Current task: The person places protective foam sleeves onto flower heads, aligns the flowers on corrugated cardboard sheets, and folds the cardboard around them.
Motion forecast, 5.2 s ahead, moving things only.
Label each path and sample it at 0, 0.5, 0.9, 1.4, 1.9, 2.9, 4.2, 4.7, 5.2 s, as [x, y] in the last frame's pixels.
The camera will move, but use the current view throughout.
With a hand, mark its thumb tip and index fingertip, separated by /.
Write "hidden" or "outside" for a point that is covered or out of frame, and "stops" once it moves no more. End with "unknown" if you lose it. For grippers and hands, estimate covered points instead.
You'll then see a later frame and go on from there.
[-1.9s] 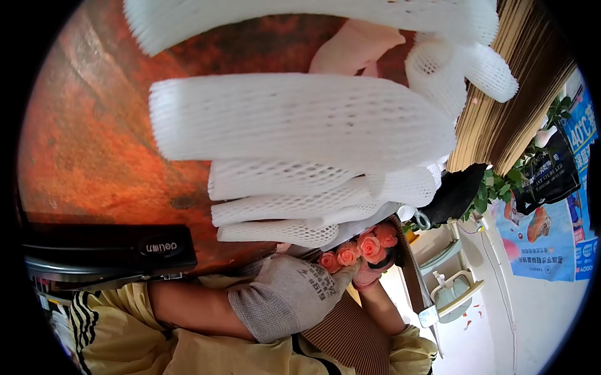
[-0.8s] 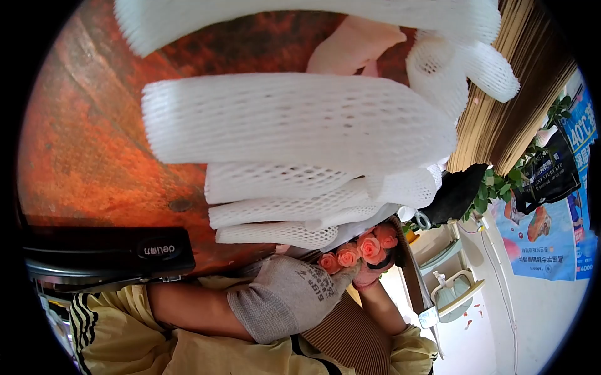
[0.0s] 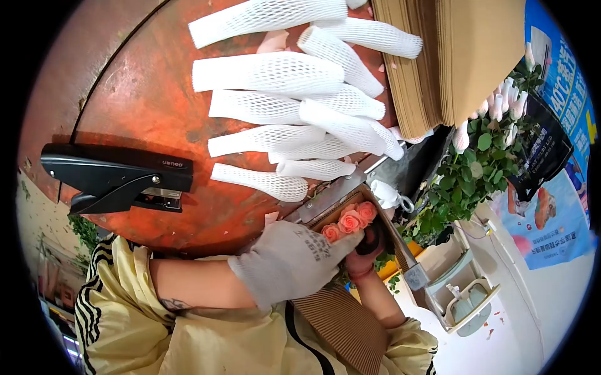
pink rose: [350, 221] [348, 219] [348, 208] [353, 223] [345, 213] [353, 246] [389, 273] [338, 277] [369, 261]
left hand: [331, 268]/[357, 236] [325, 268]/[342, 244] [324, 257]/[333, 244] [317, 269]/[337, 248] [313, 264]/[329, 241] [329, 253]/[362, 232] [324, 257]/[359, 232] stops
right hand: [345, 236]/[359, 216] [346, 231]/[357, 218] [357, 247]/[369, 235] [354, 243]/[368, 232] [355, 226]/[363, 221] [358, 249]/[379, 238] [386, 275]/[384, 267] [355, 272]/[370, 264] [362, 261]/[373, 255]

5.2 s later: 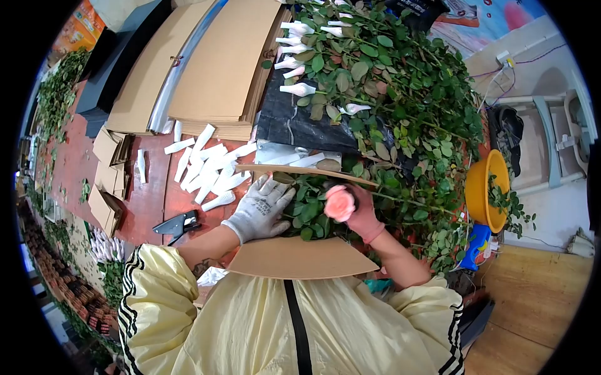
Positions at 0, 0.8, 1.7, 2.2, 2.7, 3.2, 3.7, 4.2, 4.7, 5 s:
pink rose: [340, 203] [387, 306] hidden hidden hidden hidden hidden hidden hidden hidden
left hand: [287, 224]/[292, 190] [283, 219]/[289, 186] [263, 185]/[268, 180] [267, 197]/[276, 186] [270, 196]/[271, 190] [268, 196]/[272, 193] [270, 194]/[273, 192] [273, 198]/[277, 185] [273, 137]/[285, 111] [321, 125]/[318, 51]
right hand: [332, 209]/[332, 197] [372, 314]/[376, 309] [288, 219]/[287, 206] [300, 198]/[300, 191] [320, 101]/[319, 96] [324, 52]/[324, 49] [376, 26]/[385, 12] [473, 14]/[476, 9] [545, 43]/[544, 35] [567, 98]/[569, 83]

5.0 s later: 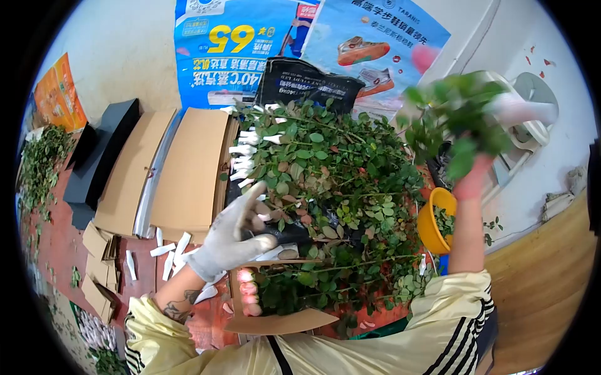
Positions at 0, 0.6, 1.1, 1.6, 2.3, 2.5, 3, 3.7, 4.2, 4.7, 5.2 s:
pink rose with leafy stem: [504, 111] hidden hidden [353, 256] [292, 286] [262, 286] [237, 275] [245, 275] [246, 279] [247, 280] [251, 280]
white foam net sleeve: [520, 112] [331, 272] [335, 275] [178, 248] hidden hidden hidden hidden hidden hidden hidden
left hand: [272, 244]/[263, 191] [307, 271]/[306, 240] [313, 280]/[315, 244] [181, 253]/[185, 235] [249, 295]/[252, 279] [254, 294]/[252, 275] [260, 307]/[252, 286] [260, 311]/[255, 288] [235, 288]/[239, 280] [242, 285]/[247, 276] [245, 281]/[248, 273]
right hand: [468, 139]/[470, 122] [336, 261]/[335, 230] [319, 263]/[320, 237] [329, 267]/[333, 246] [326, 280]/[319, 268] [293, 289]/[278, 281] [262, 280]/[251, 274] [270, 277]/[258, 271] [270, 290]/[265, 280] [267, 294]/[268, 290] [266, 297]/[266, 290]

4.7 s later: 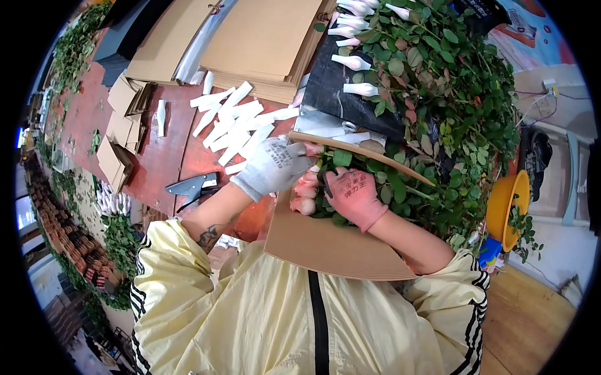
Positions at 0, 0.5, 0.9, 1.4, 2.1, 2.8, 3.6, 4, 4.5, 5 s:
left hand: [301, 169]/[312, 158] [307, 164]/[313, 153] [305, 180]/[311, 159] [306, 185]/[313, 159] [304, 191]/[305, 164] [302, 189]/[304, 160] [289, 211]/[294, 210] [289, 212]/[293, 210] [294, 208]/[305, 200] [294, 206]/[303, 196]
right hand: [329, 190]/[333, 186] [324, 191]/[328, 183] [324, 198]/[330, 188] [320, 202]/[326, 194] [319, 213]/[325, 203] [314, 211]/[320, 197] [326, 204]/[328, 192] [323, 199]/[325, 187] [322, 197]/[323, 183] [329, 190]/[333, 181]

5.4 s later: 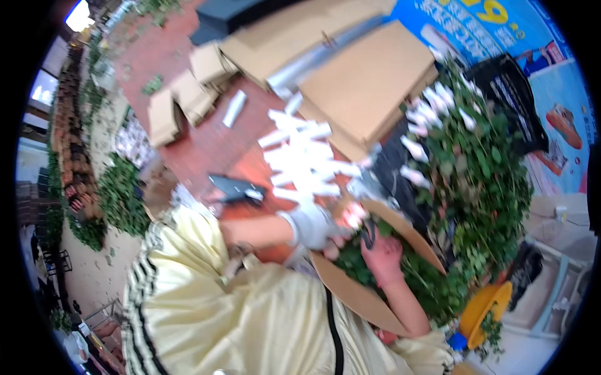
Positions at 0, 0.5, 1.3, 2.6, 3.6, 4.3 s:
large corrugated cardboard sheet: [366, 80] [366, 80] [366, 80] [370, 76] [423, 185] [433, 202]
left hand: [328, 247]/[344, 236] [255, 86]/[265, 69] [333, 212]/[330, 210] [340, 115]/[356, 97] [363, 223]/[367, 170] [342, 235]/[329, 237]
right hand: [361, 245]/[368, 229] [397, 271]/[404, 251] [363, 245]/[371, 230] [358, 248]/[369, 232] [450, 255]/[465, 235] [410, 285]/[419, 277]

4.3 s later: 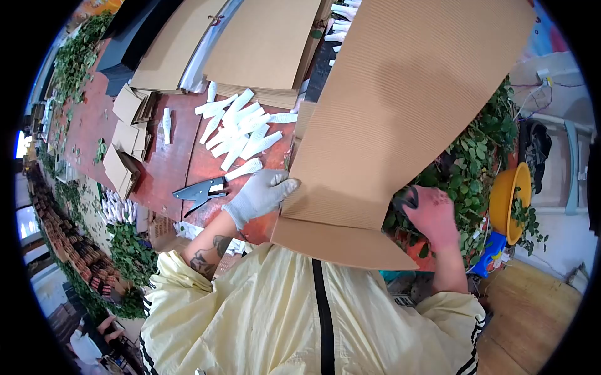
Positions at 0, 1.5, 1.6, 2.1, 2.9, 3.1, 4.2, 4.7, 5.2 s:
large corrugated cardboard sheet: [390, 108] [366, 98] [369, 96] [376, 90] [377, 91] [383, 87] [382, 94] [369, 103] [389, 111]
small folded cardboard piece: hidden [114, 162] [116, 164] [119, 163] [115, 154] [298, 170] [346, 187] [329, 188] [323, 187]
left hand: [297, 185]/[290, 193] [121, 157]/[98, 170] [125, 164]/[99, 175] [116, 165]/[94, 178] [119, 169]/[98, 171] [260, 193]/[258, 155] [295, 188]/[279, 182] [295, 190]/[281, 181] [291, 198]/[282, 190]
right hand: [403, 206]/[410, 193] [329, 213]/[319, 196] [330, 213]/[319, 196] [329, 212]/[318, 195] [337, 210]/[325, 189] [341, 209]/[332, 185] [377, 195]/[380, 167] [340, 172]/[350, 168] [340, 173]/[350, 170]

